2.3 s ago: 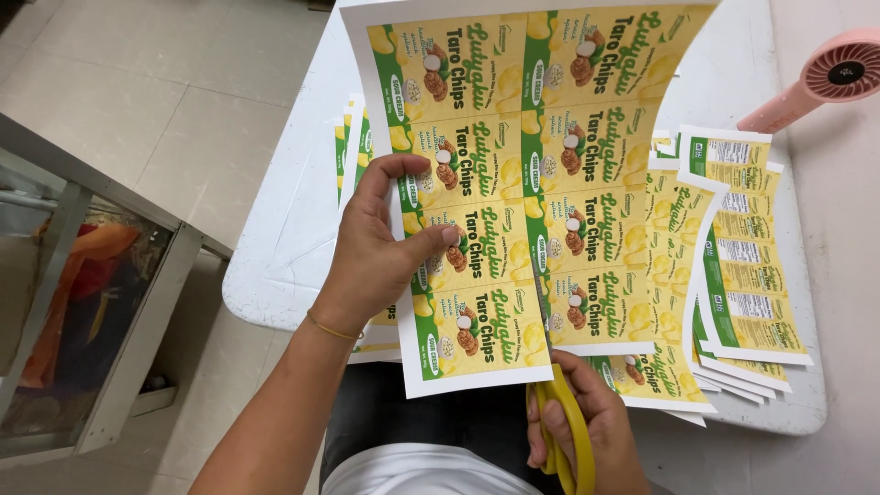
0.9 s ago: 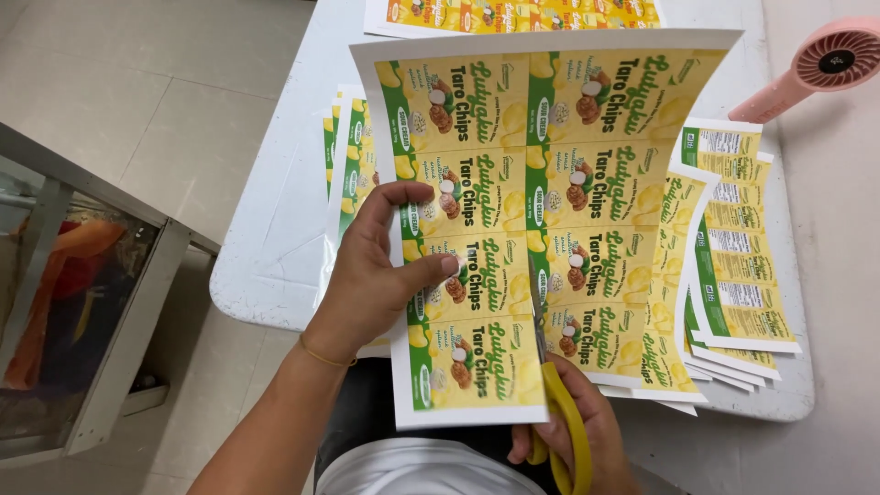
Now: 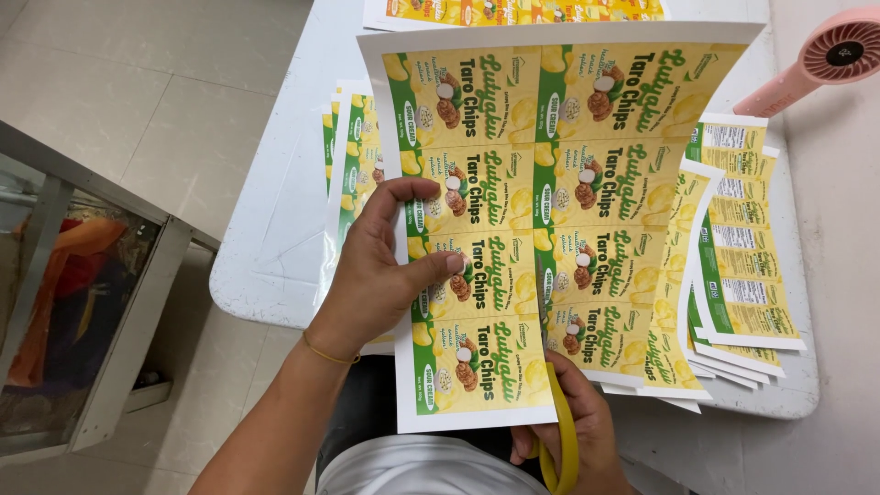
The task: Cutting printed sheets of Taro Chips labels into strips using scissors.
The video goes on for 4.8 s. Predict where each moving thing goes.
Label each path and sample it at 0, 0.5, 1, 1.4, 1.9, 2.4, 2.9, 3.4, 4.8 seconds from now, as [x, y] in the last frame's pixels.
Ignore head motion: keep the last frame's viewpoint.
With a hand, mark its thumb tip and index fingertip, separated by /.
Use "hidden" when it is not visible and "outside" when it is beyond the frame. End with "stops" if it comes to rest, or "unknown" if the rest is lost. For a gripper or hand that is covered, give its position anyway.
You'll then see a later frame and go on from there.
yellow-handled scissors: [558, 388] [558, 388] [561, 386] [564, 386] [565, 385] [567, 387] [572, 387] stops
yellow-green Taro Chips label sheet: [516, 227] [514, 227] [519, 228] [523, 233] [521, 235] [524, 242] [529, 263] [532, 263] [540, 282]
left hand: [461, 258]/[435, 196] [460, 259]/[435, 198] [463, 259]/[437, 198] [466, 261]/[444, 201] [466, 263]/[445, 201] [472, 269]/[450, 204] [477, 283]/[460, 223] [480, 286]/[462, 219] [489, 302]/[476, 238]
right hand: [530, 416]/[528, 350] [525, 411]/[528, 350] [538, 410]/[526, 350] [588, 401]/[529, 348] [547, 376]/[530, 344] [543, 383]/[532, 343] [545, 372]/[531, 337] [547, 372]/[539, 333] [544, 367]/[540, 325]

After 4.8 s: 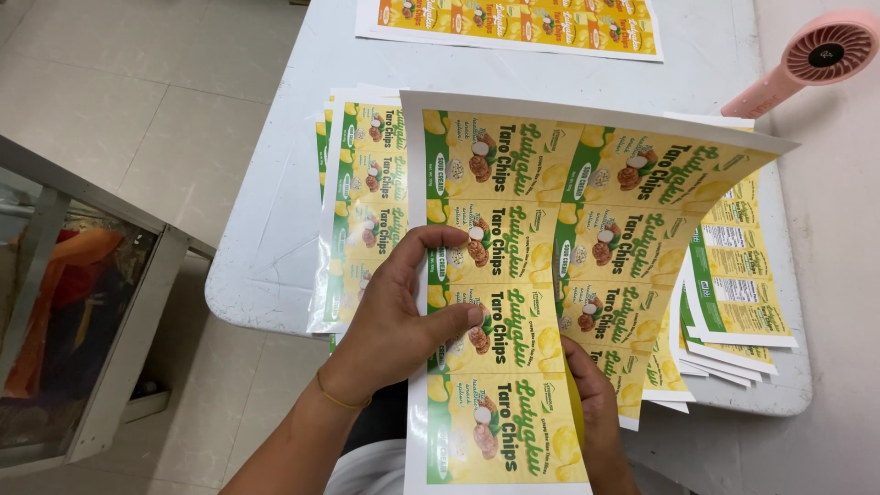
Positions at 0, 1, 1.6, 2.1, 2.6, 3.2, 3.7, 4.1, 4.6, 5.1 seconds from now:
yellow-handled scissors: [573, 392] [576, 397] [578, 395] [578, 399] [577, 384] [578, 384] [579, 383] [585, 381] stops
yellow-green Taro Chips label sheet: [529, 286] [534, 303] [540, 319] [537, 320] [541, 338] [544, 341] [541, 341] [549, 364] [545, 364] [546, 379]
left hand: [481, 308]/[466, 246] [480, 280]/[483, 248] [486, 298]/[488, 264] [483, 299]/[487, 265] [489, 314]/[493, 279] [491, 320]/[494, 284] [489, 318]/[493, 284] [498, 343]/[503, 307] [497, 342]/[502, 309] [502, 358]/[506, 325]

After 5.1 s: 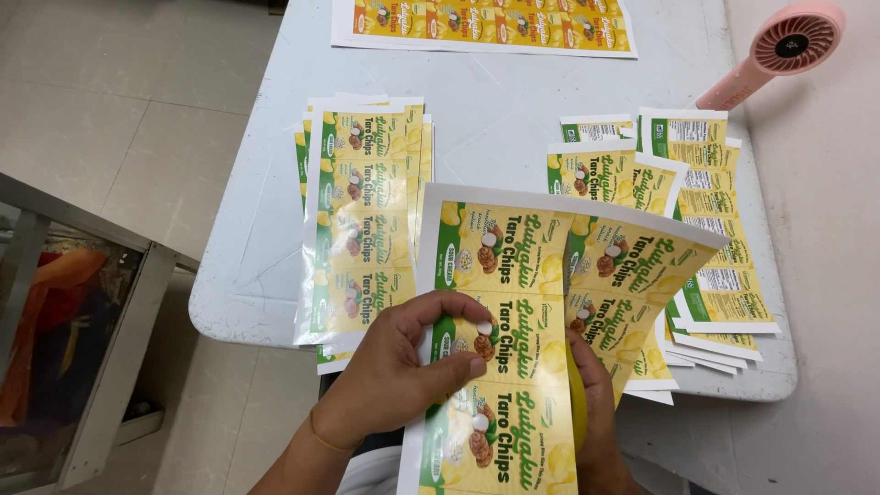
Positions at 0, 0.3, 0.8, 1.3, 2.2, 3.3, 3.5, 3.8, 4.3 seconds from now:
yellow-handled scissors: [573, 371] [574, 371] [572, 371] [570, 364] [570, 355] [716, 273] [751, 331] [761, 376] [861, 352]
yellow-green Taro Chips label sheet: [527, 374] [523, 374] [517, 375] [509, 385] [493, 385] [412, 282] [445, 258] [646, 250] [794, 231]
yellow-green Taro Chips label strip: hidden hidden hidden hidden [624, 302] [577, 289] stops
left hand: [482, 356]/[485, 322] [482, 357]/[485, 323] [481, 356]/[484, 323] [481, 367]/[483, 331] [480, 369]/[483, 335] [401, 265]/[394, 232] [438, 240]/[429, 206] [633, 221]/[612, 152] [794, 229]/[741, 150]
right hand: [539, 360]/[531, 330] [539, 360]/[533, 327] [534, 361]/[529, 325] [539, 358]/[534, 322] [548, 353]/[535, 311] [739, 312]/[671, 266] [762, 360]/[713, 322] [750, 389]/[738, 369] [815, 350]/[843, 341]

